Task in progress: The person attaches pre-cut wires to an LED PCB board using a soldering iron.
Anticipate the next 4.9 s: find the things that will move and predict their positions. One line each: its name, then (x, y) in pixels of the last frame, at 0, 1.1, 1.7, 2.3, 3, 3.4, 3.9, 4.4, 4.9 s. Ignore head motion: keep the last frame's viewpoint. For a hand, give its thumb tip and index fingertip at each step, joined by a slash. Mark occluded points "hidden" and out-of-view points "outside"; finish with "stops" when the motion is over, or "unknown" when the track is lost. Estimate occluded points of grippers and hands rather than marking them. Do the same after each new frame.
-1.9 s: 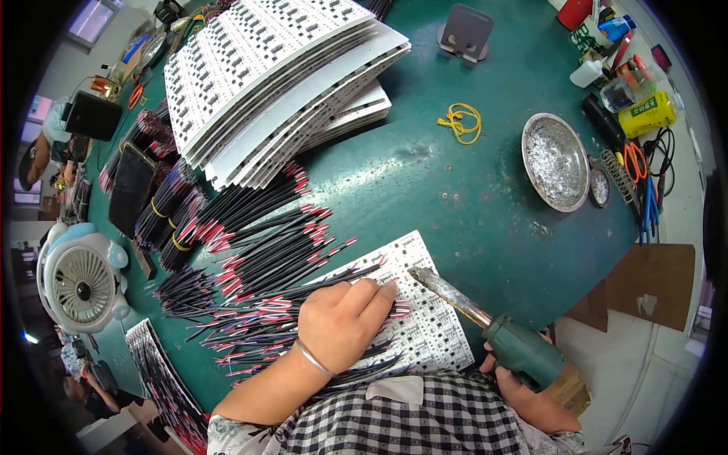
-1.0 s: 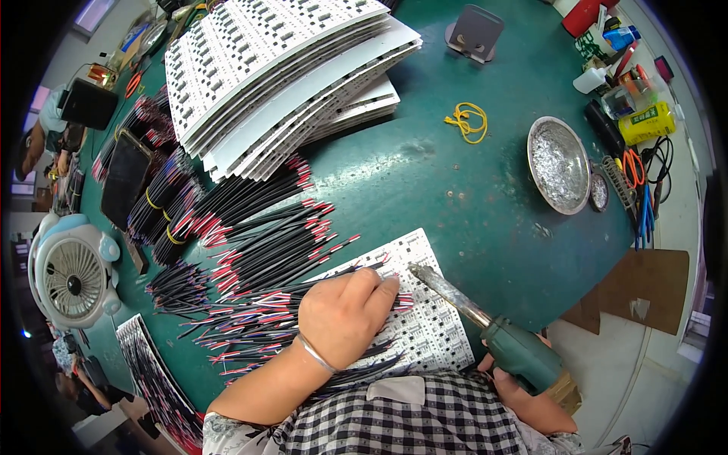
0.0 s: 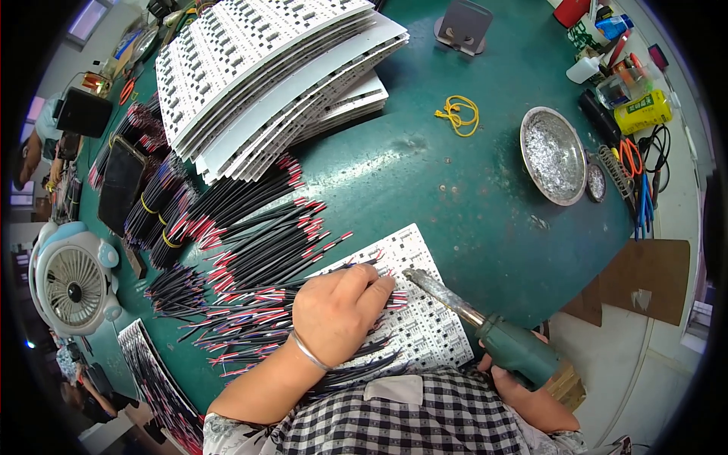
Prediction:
green soldering gun: (504, 339) (531, 333) (511, 344) (502, 347) (507, 349) (499, 350) (511, 351) (497, 352) (532, 340)
small bunch of black wires with red and white tips: (345, 300) (335, 334) (350, 321) (352, 321) (350, 320) stops
left hand: (376, 295)/(390, 281) (375, 336)/(396, 307) (377, 320)/(395, 299) (378, 317)/(396, 297) (381, 312)/(398, 296) (375, 314)/(396, 297) stops
right hand: (483, 367)/(483, 349) (509, 367)/(508, 326) (492, 373)/(490, 352) (484, 376)/(480, 354) (483, 374)/(486, 347) (483, 375)/(485, 351) (487, 378)/(486, 356) (479, 375)/(484, 353) (502, 378)/(503, 345)

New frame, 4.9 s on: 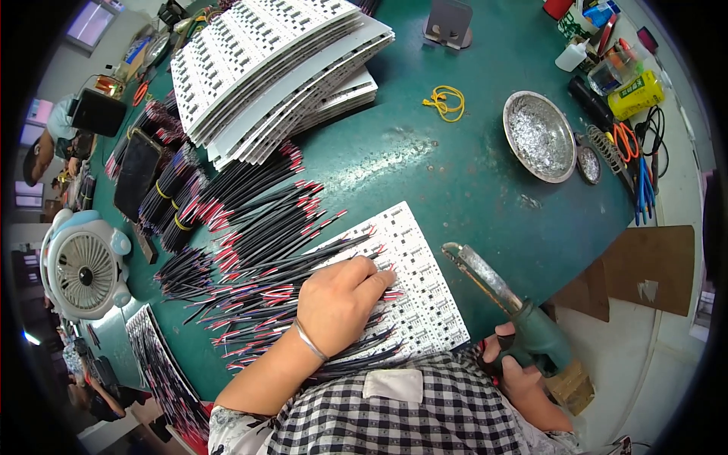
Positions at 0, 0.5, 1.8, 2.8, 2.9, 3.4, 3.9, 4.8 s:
green soldering gun: (531, 322) (499, 344) (495, 349) (491, 350) (490, 350) (511, 354) (511, 356) (496, 355)
small bunch of black wires with red and white tips: (341, 297) (351, 316) (354, 313) (354, 314) (355, 314) (353, 314) (358, 331) (360, 328)
left hand: (367, 292)/(390, 278) (379, 310)/(394, 288) (380, 303)/(398, 289) (380, 305)/(399, 292) (381, 304)/(399, 292) (377, 306)/(398, 293) (385, 335)/(407, 313) (391, 322)/(407, 306)
right hand: (501, 362)/(501, 327) (480, 356)/(475, 339) (471, 371)/(478, 348) (470, 369)/(477, 350) (469, 371)/(477, 350) (485, 364)/(484, 351) (489, 369)/(487, 354) (473, 376)/(481, 357)

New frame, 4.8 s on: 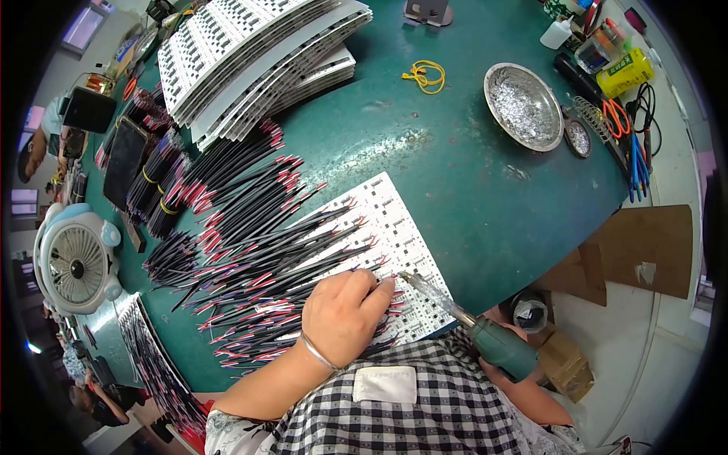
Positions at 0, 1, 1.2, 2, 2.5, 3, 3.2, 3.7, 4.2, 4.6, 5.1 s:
green soldering gun: (489, 337) (488, 339) (487, 341) (494, 344) (499, 330) (484, 327) (483, 326) (505, 328) (516, 336) (506, 353) (494, 350)
small bunch of black wires with red and white tips: (344, 308) (344, 309) (344, 309) (344, 308) (339, 303) (340, 299) (341, 299) (339, 298) (343, 321) (353, 326) (354, 324)
left hand: (376, 301)/(391, 284) (371, 312)/(392, 286) (371, 311)/(393, 286) (372, 310)/(392, 288) (364, 302)/(386, 277) (367, 294)/(386, 270) (367, 295)/(386, 269) (366, 295)/(384, 267) (375, 317)/(386, 300) (384, 322)/(398, 304) (386, 318)/(398, 299)
right hand: (466, 360)/(474, 339) (473, 349)/(472, 341) (472, 353)/(471, 342) (477, 354)/(475, 341) (472, 352)/(473, 333) (463, 354)/(469, 329) (463, 357)/(470, 329) (480, 348)/(479, 328) (490, 358)/(487, 336) (485, 366)/(487, 354) (473, 367)/(478, 353)

